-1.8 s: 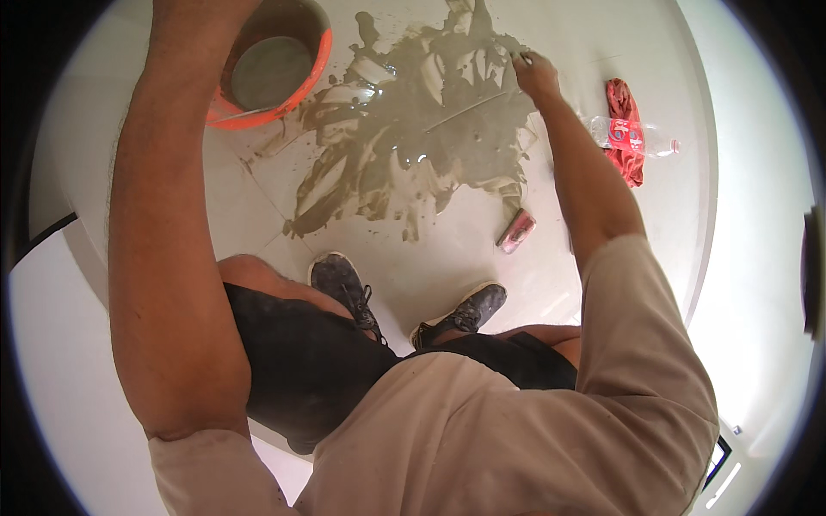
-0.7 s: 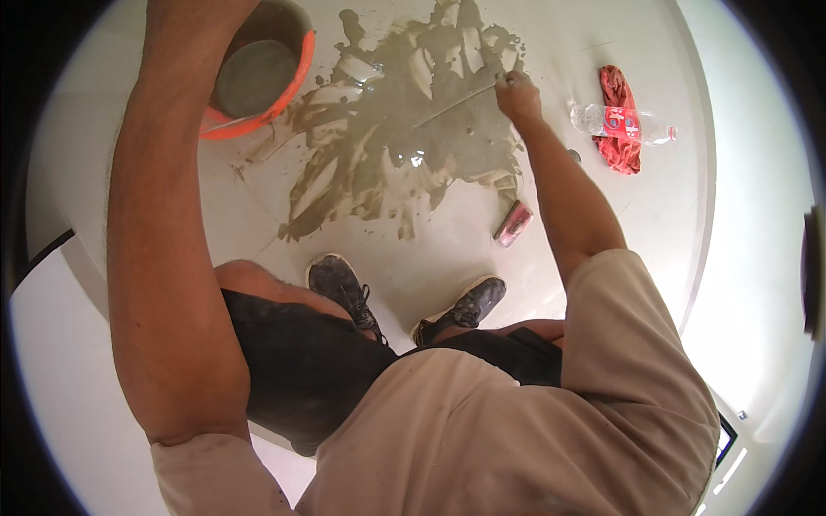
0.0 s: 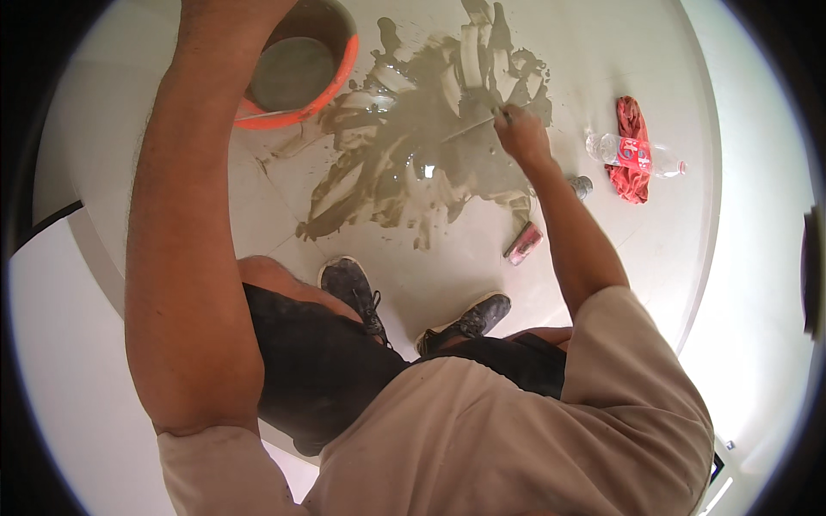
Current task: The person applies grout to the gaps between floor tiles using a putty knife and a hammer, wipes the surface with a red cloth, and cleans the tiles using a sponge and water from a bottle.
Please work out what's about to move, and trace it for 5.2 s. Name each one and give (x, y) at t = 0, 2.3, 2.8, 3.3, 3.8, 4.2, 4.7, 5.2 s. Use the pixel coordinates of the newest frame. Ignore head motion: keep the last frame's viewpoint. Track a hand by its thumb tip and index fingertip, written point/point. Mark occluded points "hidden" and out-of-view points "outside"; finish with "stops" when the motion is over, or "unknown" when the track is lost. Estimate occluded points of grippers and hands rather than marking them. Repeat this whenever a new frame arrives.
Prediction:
putty knife with green handle: (498, 108) (423, 182) (471, 136) (499, 123) (509, 169) (526, 160) (540, 155) (529, 155)
right hand: (496, 105)/(504, 107) (444, 189)/(434, 176) (482, 147)/(483, 134) (501, 132)/(508, 128) (514, 189)/(522, 182) (527, 174)/(532, 172) (540, 173)/(548, 170) (528, 173)/(537, 167)

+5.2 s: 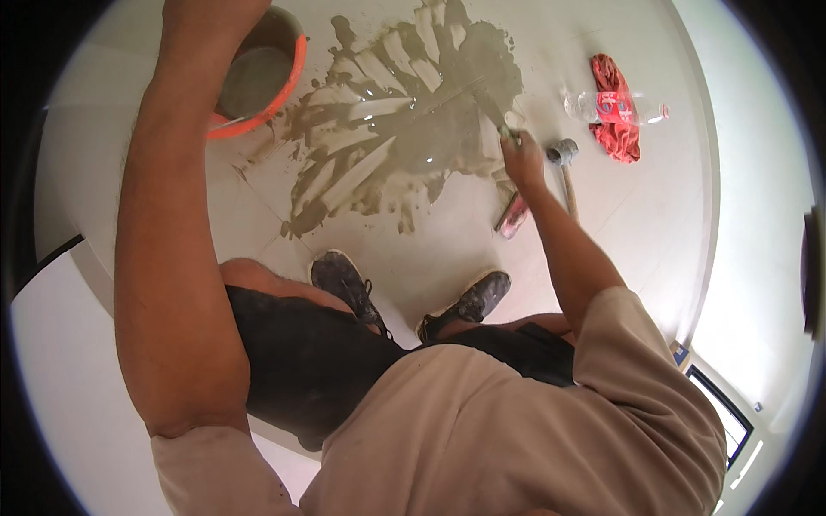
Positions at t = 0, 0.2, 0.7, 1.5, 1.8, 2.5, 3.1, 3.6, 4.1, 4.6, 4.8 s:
putty knife with green handle: (499, 123) (470, 215) (433, 219) (488, 134) (461, 177) (393, 52) (366, 14) (309, 99) (316, 110) stops
rubber mallet with wooden handle: (567, 175) (567, 175) (567, 175) (567, 175) (567, 175) (567, 175) (560, 153) (397, 112) (384, 117) (382, 112) (380, 111)
left hand: outside outside outside outside outside (398, 78)/(381, 102) (374, 45)/(331, 93) (304, 107)/(268, 136) (313, 124)/(271, 145) (312, 117)/(268, 145) (309, 121)/(264, 148)
right hand: (501, 141)/(511, 134) (469, 231)/(479, 217) (438, 234)/(447, 216) (490, 148)/(498, 143) (459, 192)/(468, 182) (518, 123)/(518, 121) (552, 168)/(557, 166) (409, 148)/(407, 121) (399, 142)/(395, 118) (398, 142)/(394, 121) (396, 146)/(391, 124)

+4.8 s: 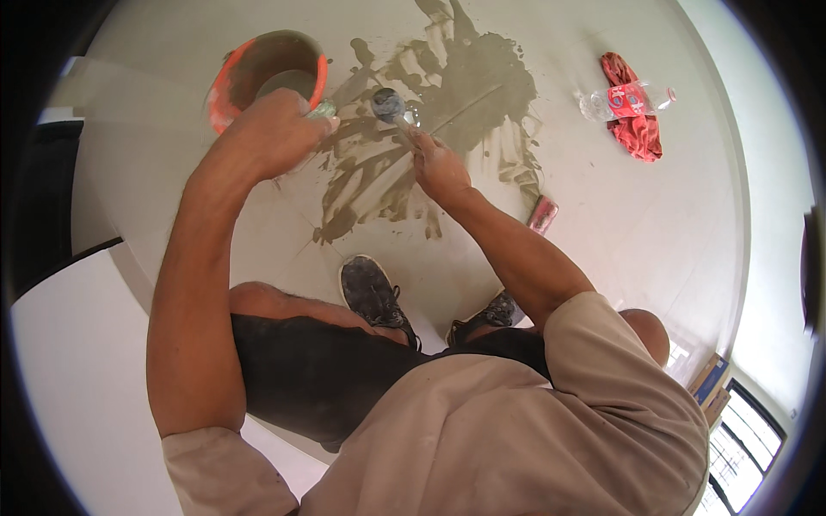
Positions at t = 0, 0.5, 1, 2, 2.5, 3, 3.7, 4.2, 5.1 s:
putty knife with green handle: (329, 111) (335, 105) (336, 104) (338, 106) (338, 102) (345, 102) (470, 142) (536, 49) (476, 38)
rubber mallet with wooden handle: (399, 120) (403, 124) (398, 119) (394, 127) (394, 122) (402, 117) (574, 178) stops
left hand: (327, 122)/(290, 147) (330, 119)/(289, 136) (336, 117)/(301, 142) (335, 119)/(296, 141) (336, 113)/(304, 137) (344, 112)/(310, 131) (475, 131)/(474, 139) (449, 141)/(433, 151) (472, 349)/(467, 310)
right hand: (418, 154)/(412, 134) (423, 146)/(418, 124) (419, 149)/(415, 130) (416, 145)/(412, 129) (417, 144)/(412, 125) (427, 142)/(423, 125) (529, 142)/(518, 147) (540, 55)/(551, 52) (486, 43)/(485, 40)

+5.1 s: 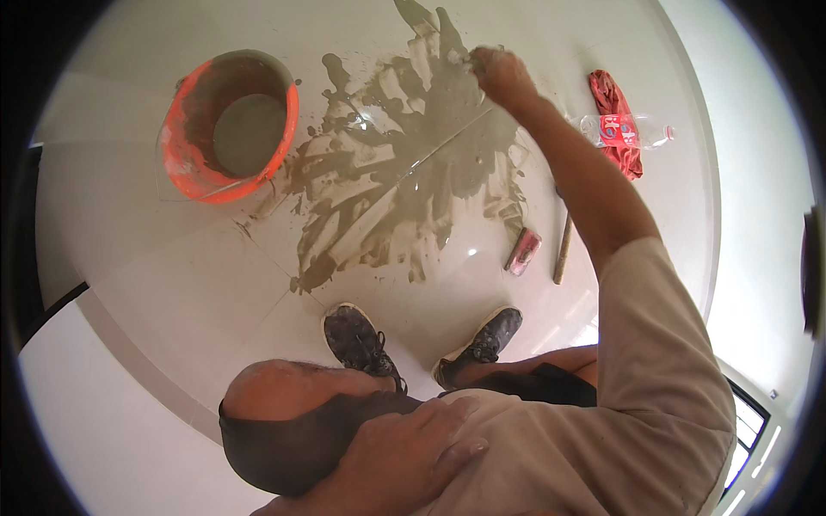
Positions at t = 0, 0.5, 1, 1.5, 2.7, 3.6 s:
putty knife with green handle: (467, 59) (502, 110) (471, 120) (463, 143) (468, 190) (467, 208)
left hand: (489, 444)/(479, 402) (464, 455)/(456, 410) (456, 456)/(454, 410) (468, 456)/(461, 408) (478, 463)/(473, 413) (481, 463)/(471, 424)
right hand: (478, 66)/(476, 62) (511, 118)/(516, 118) (476, 122)/(478, 115) (477, 145)/(477, 142) (488, 230)/(477, 205) (477, 248)/(467, 220)

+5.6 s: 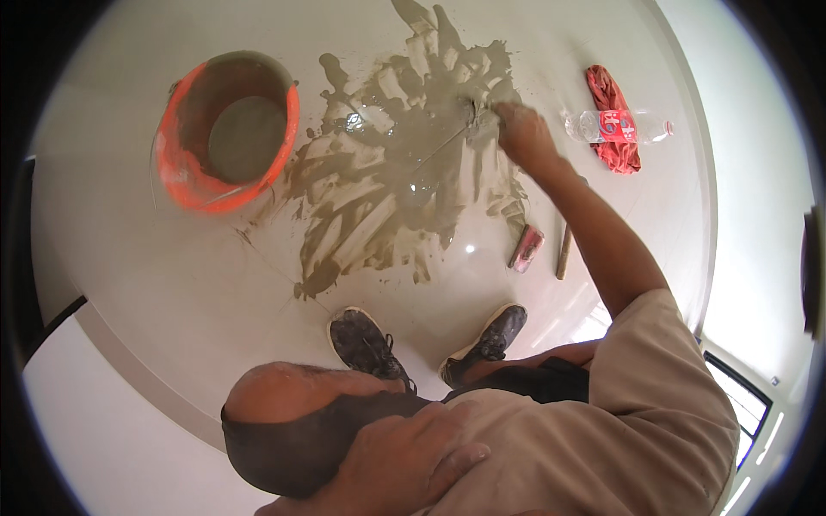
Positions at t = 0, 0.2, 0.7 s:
putty knife with green handle: (483, 110) (472, 42) (451, 77)
right hand: (509, 116)/(496, 102) (485, 51)/(471, 39) (480, 97)/(457, 80)

